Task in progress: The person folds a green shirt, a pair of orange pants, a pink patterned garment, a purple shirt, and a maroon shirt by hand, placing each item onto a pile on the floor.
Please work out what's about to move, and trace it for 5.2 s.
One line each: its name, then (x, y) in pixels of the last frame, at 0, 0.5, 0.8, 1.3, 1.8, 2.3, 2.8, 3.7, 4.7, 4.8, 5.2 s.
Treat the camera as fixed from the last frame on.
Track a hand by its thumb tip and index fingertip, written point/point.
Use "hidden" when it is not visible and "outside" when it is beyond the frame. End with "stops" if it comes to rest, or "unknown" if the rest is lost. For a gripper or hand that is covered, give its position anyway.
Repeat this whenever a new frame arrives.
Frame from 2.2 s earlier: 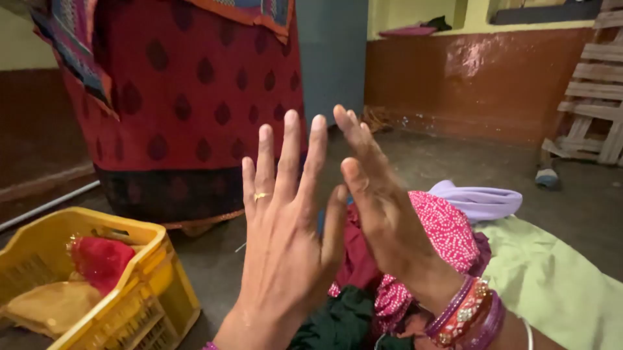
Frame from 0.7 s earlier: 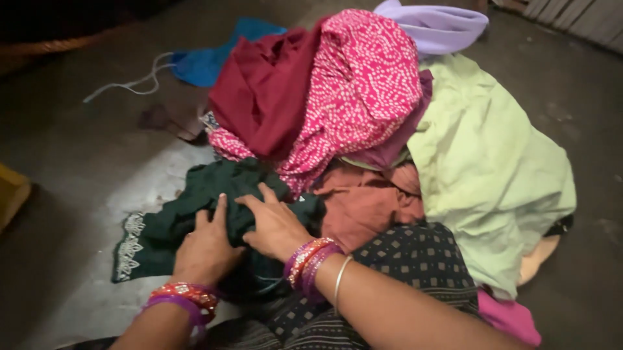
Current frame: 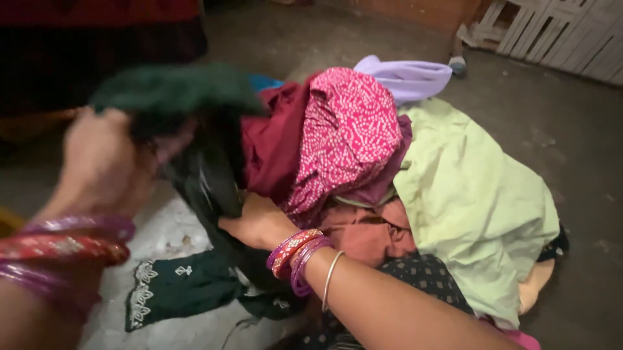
dark green embroidered shirt: (200, 175) (78, 155) (73, 203) outside outside outside outside outside outside outside outside
left hand: (162, 117)/(170, 93) outside outside outside outside unknown
right hand: (221, 220)/(229, 186) (111, 36)/(86, 52) outside (125, 15)/outside outside outside outside outside outside outside outside/(41, 50)

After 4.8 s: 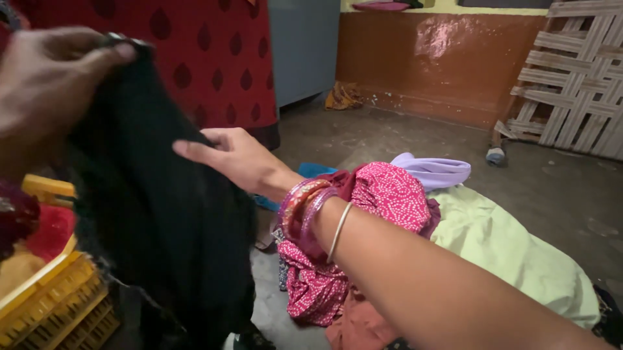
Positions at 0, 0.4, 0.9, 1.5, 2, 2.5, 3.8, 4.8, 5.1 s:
dark green embroidered shirt: (161, 204) (167, 218) (203, 241) (211, 226) (203, 208) (141, 137) (197, 195) (241, 216) (221, 221)
left hand: (123, 55)/(122, 50) (50, 44)/(45, 44) (157, 138)/(141, 146) (181, 133)/(180, 128) (198, 92)/(185, 84) outside (62, 15)/(82, 26) (245, 182)/(232, 98) (229, 146)/(212, 117)
right hand: (178, 145)/(191, 162) (220, 174)/(233, 165) (205, 141)/(203, 143) (191, 124)/(187, 99) (190, 114)/(191, 78) (230, 97)/(222, 96) (258, 147)/(196, 188) (236, 112)/(220, 113) (234, 107)/(234, 118)

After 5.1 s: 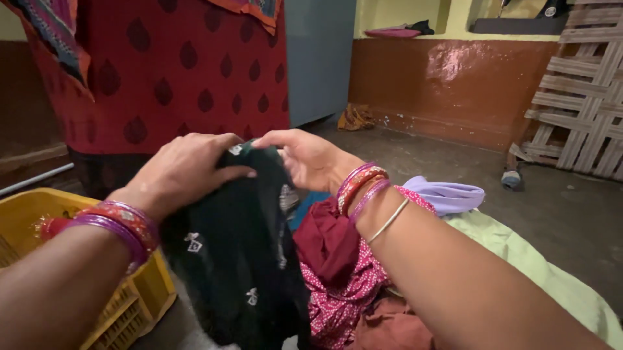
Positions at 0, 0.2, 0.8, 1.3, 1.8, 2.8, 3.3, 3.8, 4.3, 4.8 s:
dark green embroidered shirt: (243, 243) (229, 248) (222, 255) (210, 251) outside outside (227, 324) (291, 271) (464, 264) outside
left hand: (256, 173)/(241, 145) (238, 170)/(238, 150) (193, 213)/(201, 191) (172, 208)/(191, 185) outside outside (215, 326)/(210, 325) (276, 273)/(262, 262) (430, 256)/(415, 236) (614, 321)/(579, 297)
right hand: (260, 137)/(260, 147) (239, 171)/(259, 114) (229, 195)/(224, 169) (236, 199)/(230, 178) outside outside (244, 323)/(265, 305) (310, 258)/(297, 254) (479, 255)/(457, 249) outside

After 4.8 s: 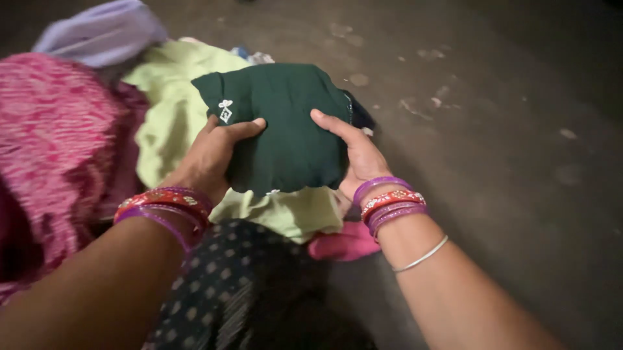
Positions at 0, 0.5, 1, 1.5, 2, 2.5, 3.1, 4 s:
dark green embroidered shirt: (282, 126) (414, 154) (426, 205) (444, 198) (445, 202) (445, 202) (445, 202) hidden
light orange pants: (351, 176) (351, 176) (351, 176) (351, 176) (351, 176) (339, 166) (308, 85) outside
left hand: (261, 122)/(248, 106) (376, 162)/(370, 146) (385, 223)/(369, 199) (396, 243)/(390, 202) (361, 265)/(374, 221) (328, 202)/(332, 165) (271, 142)/(220, 90) unknown
right hand: (318, 113)/(302, 109) (434, 164)/(419, 160) (450, 221)/(441, 215) (469, 221)/(515, 218) (417, 221)/(441, 201) (332, 186)/(348, 166) (224, 78)/(226, 67) unknown

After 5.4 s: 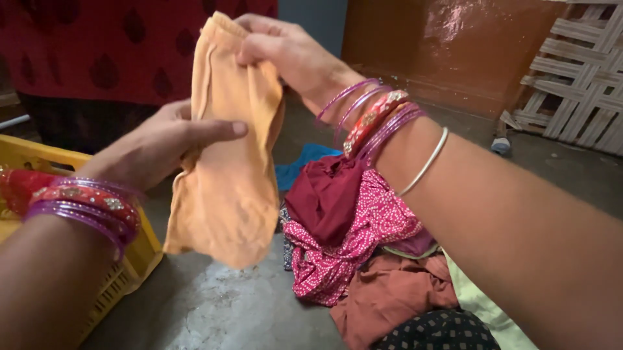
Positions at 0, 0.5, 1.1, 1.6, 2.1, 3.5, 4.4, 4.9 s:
light orange pants: (229, 151) (224, 178) (228, 139) (212, 152) (114, 207) outside (16, 261) (140, 286)
yellow plastic crate: (68, 224) (68, 224) (68, 224) (68, 224) (68, 224) outside (105, 212) (105, 212)
left hand: (243, 128)/(245, 105) (213, 131)/(221, 134) (194, 114)/(187, 120) (196, 145)/(187, 114) (99, 199)/(62, 173) outside (6, 268)/outside (130, 292)/(109, 281)
right hand: (242, 60)/(218, 46) (257, 85)/(231, 115) (250, 95)/(241, 102) (222, 152)/(227, 104) (127, 219)/(125, 157) outside (48, 267)/(35, 223) (165, 275)/(158, 235)

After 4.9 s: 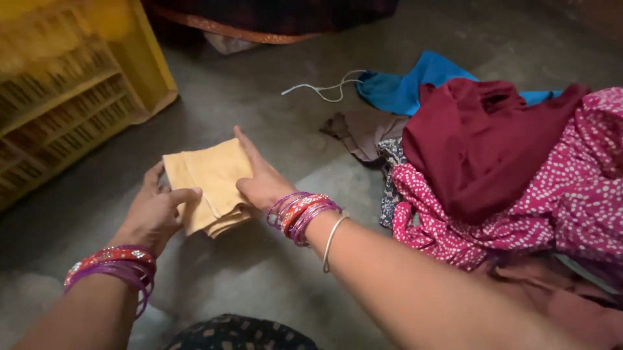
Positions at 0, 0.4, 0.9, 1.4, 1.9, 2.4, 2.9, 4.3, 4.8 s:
light orange pants: (209, 185) (254, 149) (262, 149) (220, 149) (220, 149) (220, 149) (220, 149) (220, 149) hidden
pink patterned garment: (565, 190) (565, 190) (565, 190) (565, 190) (565, 190) (565, 190) outside hidden hidden
left hand: (198, 193)/(174, 166) (223, 154)/(198, 117) (247, 204)/(259, 162) (212, 192)/(211, 162) (312, 195)/(307, 133) (559, 175)/(563, 104) outside outside unknown
right hand: (243, 185)/(239, 126) (258, 171)/(279, 123) (269, 196)/(261, 167) (251, 200)/(229, 169) (315, 171)/(319, 126) (562, 163)/(598, 96) outside unknown

